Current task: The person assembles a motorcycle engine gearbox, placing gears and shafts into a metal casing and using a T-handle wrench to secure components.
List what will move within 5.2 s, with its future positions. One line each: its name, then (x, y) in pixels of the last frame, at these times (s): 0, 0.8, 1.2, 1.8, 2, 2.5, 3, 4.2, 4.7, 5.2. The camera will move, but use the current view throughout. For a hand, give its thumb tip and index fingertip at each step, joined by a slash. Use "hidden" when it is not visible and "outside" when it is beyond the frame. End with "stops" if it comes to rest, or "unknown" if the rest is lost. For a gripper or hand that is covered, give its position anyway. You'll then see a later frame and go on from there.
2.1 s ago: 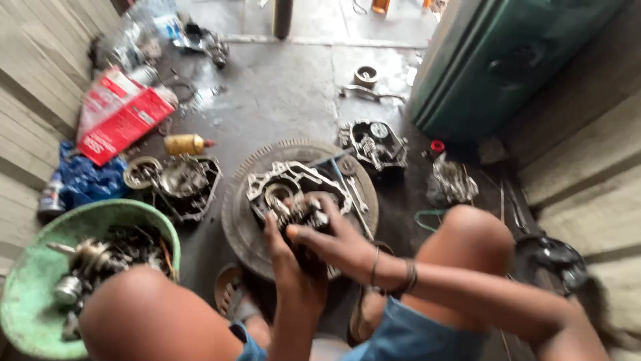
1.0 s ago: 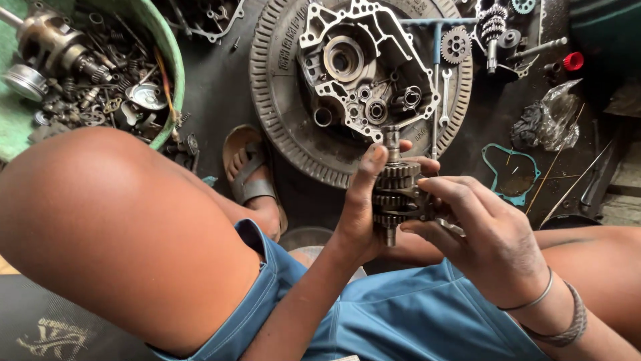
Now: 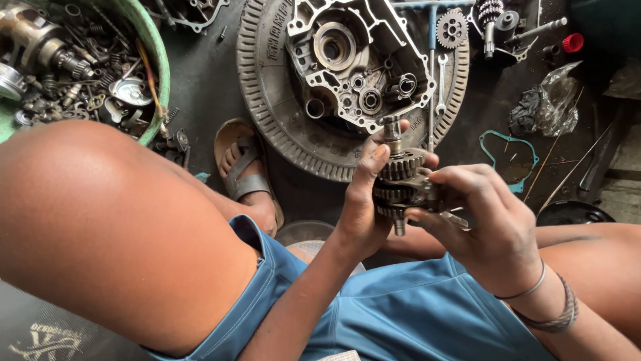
transmission shaft with gears: (397, 180) (399, 180) (387, 168) (391, 170) (390, 170) (391, 173) (387, 174) (382, 168) stops
metal shift fork assembly: (427, 191) (420, 192) (411, 179) (412, 189) (409, 189) (410, 193) (405, 196) (397, 187) (394, 183) (394, 180)
left hand: (381, 147)/(404, 125) (405, 170)/(408, 133) (397, 160)/(393, 126) (399, 171)/(404, 132) (395, 172)/(402, 134) (397, 189)/(409, 131) (393, 193)/(410, 131) (388, 187)/(400, 121) (384, 180)/(398, 125) (382, 176)/(396, 124)
right hand: (413, 215)/(439, 174) (422, 192)/(429, 168) (420, 208)/(427, 173) (412, 217)/(422, 160) (411, 210)/(421, 162) (418, 213)/(425, 167) (411, 217)/(415, 170) (406, 211)/(401, 165) (401, 209)/(396, 162) (396, 201)/(402, 161)

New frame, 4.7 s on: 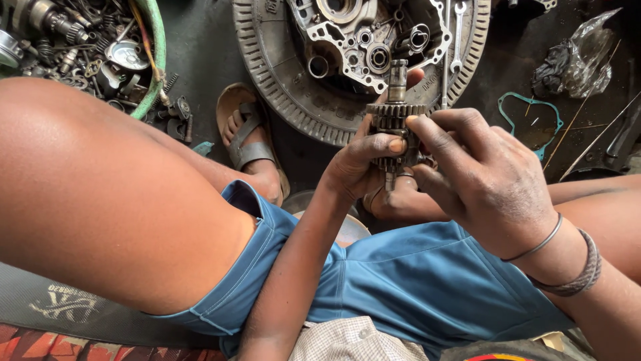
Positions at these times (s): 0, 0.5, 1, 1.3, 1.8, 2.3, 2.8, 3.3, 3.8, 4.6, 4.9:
metal shift fork assembly: (410, 146) (410, 142) (407, 141) (409, 143) (410, 140) (410, 147) (411, 147) (411, 143) (396, 133) (405, 132) (415, 141)
left hand: (398, 142)/(416, 79) (397, 138)/(414, 78) (398, 136)/(416, 80) (398, 134)/(417, 79) (398, 131)/(420, 80) (397, 146)/(424, 76) (396, 149)/(425, 81) (396, 140)/(421, 82) (381, 129)/(409, 79) (360, 103)/(413, 81) (373, 100)/(418, 86)
right hand: (416, 175)/(413, 121) (412, 167)/(421, 119) (414, 164)/(415, 132) (410, 164)/(412, 130) (410, 163)/(420, 125) (413, 172)/(420, 132) (411, 170)/(420, 131) (411, 167)/(419, 120) (404, 171)/(418, 102) (401, 182)/(477, 64) (411, 172)/(418, 105)

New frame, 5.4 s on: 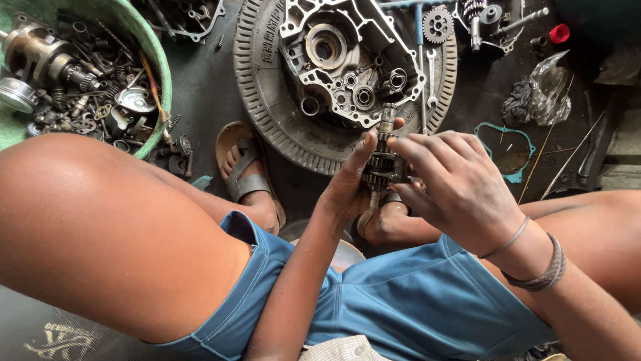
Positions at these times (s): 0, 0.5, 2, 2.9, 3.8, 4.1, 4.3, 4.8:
transmission shaft with gears: (381, 157) (368, 155) (365, 138) (337, 146) (366, 154) (349, 155) (348, 154) (349, 161)
metal shift fork assembly: (398, 166) (448, 136) (392, 156) (377, 161) (382, 175) (375, 169) (367, 170) (362, 174)
left hand: (368, 133)/(399, 123) (337, 115)/(396, 112) (391, 157)/(364, 101) (295, 134)/(331, 115) (354, 140)/(360, 114) (331, 130)/(356, 120) (337, 138)/(358, 119) (338, 141)/(363, 127)
right hand: (399, 191)/(394, 139) (455, 162)/(472, 114) (416, 159)/(406, 152) (398, 161)/(386, 163) (391, 157)/(388, 172) (393, 153)/(371, 179) (390, 173)/(367, 178) (366, 204)/(374, 170)

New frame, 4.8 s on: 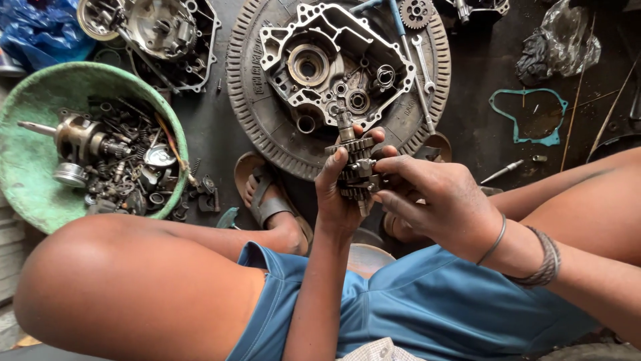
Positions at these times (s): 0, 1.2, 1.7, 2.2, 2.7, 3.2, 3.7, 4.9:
transmission shaft with gears: (354, 165) (349, 169) (357, 169) (327, 161) (338, 175) (358, 178) (355, 163) (339, 160)
metal shift fork assembly: (368, 175) (358, 179) (363, 186) (380, 150) (374, 164) (375, 166) (373, 174) (356, 181)
left hand: (338, 151)/(359, 130) (341, 153)/(356, 134) (328, 142)/(365, 139) (284, 161)/(315, 136) (329, 204)/(313, 155) (377, 210)/(337, 164) (363, 172)/(335, 142) (305, 140)/(338, 133)
right hand: (379, 202)/(377, 169) (371, 198)/(360, 161) (368, 207)/(363, 164) (405, 143)/(396, 141) (402, 156)/(391, 162) (392, 165)/(377, 176) (386, 166)/(376, 184) (378, 195)/(376, 187)

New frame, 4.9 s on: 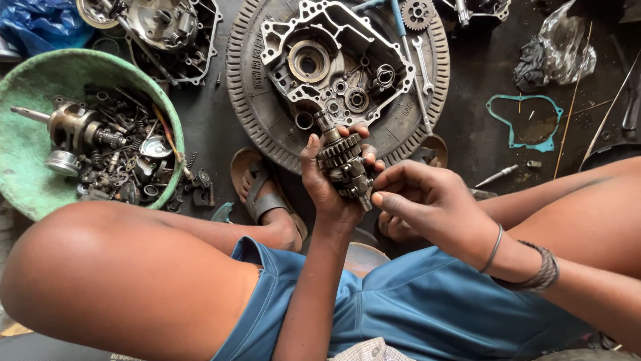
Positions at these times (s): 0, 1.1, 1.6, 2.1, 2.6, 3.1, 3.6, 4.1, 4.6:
metal shift fork assembly: (359, 183) (361, 179) (360, 181) (361, 179) (358, 179) (359, 177) (357, 173) (354, 170) (363, 173)
left hand: (309, 138)/(344, 133) (322, 137)/(356, 137) (323, 137)/(357, 137) (320, 134)/(358, 136) (319, 135)/(356, 136) (328, 139)/(356, 135) (344, 157)/(351, 118) (313, 139)/(351, 120) (299, 137)/(347, 119)
right hand: (380, 198)/(377, 190) (370, 203)/(357, 161) (370, 201)/(355, 166) (371, 202)/(357, 160) (369, 200)/(355, 159) (364, 196)/(356, 158) (359, 193)/(354, 152) (355, 201)/(353, 141) (376, 181)/(377, 121)

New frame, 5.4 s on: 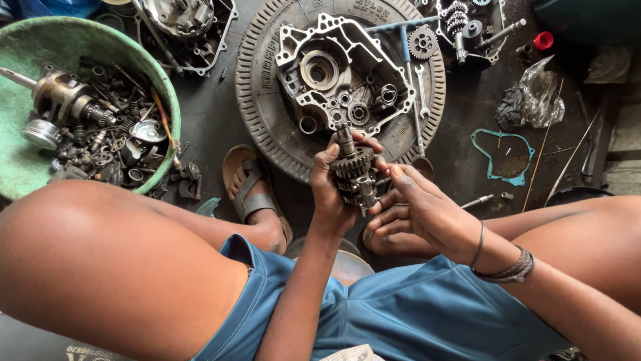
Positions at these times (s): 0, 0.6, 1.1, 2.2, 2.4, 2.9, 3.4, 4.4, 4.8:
transmission shaft with gears: (354, 168) (357, 173) (378, 186) (375, 186) (374, 184) (376, 188) (385, 189) (439, 158) (458, 116)
metal shift fork assembly: (365, 189) (355, 197) (364, 200) (356, 195) (355, 191) (358, 192) (367, 185) (464, 135) (452, 88)
left hand: (330, 144)/(358, 139) (335, 144)/(364, 130) (352, 155)/(381, 146) (342, 151)/(382, 153) (340, 149)/(383, 149) (346, 153)/(388, 154) (351, 149)/(394, 155) (408, 176)/(401, 144) (437, 179)/(400, 121)
right hand: (397, 172)/(379, 172) (375, 228)/(369, 161) (364, 228)/(361, 158) (385, 226)/(385, 152) (380, 220)/(379, 149) (368, 221)/(359, 169) (380, 220)/(375, 165) (496, 141)/(449, 131) (524, 75)/(467, 100)

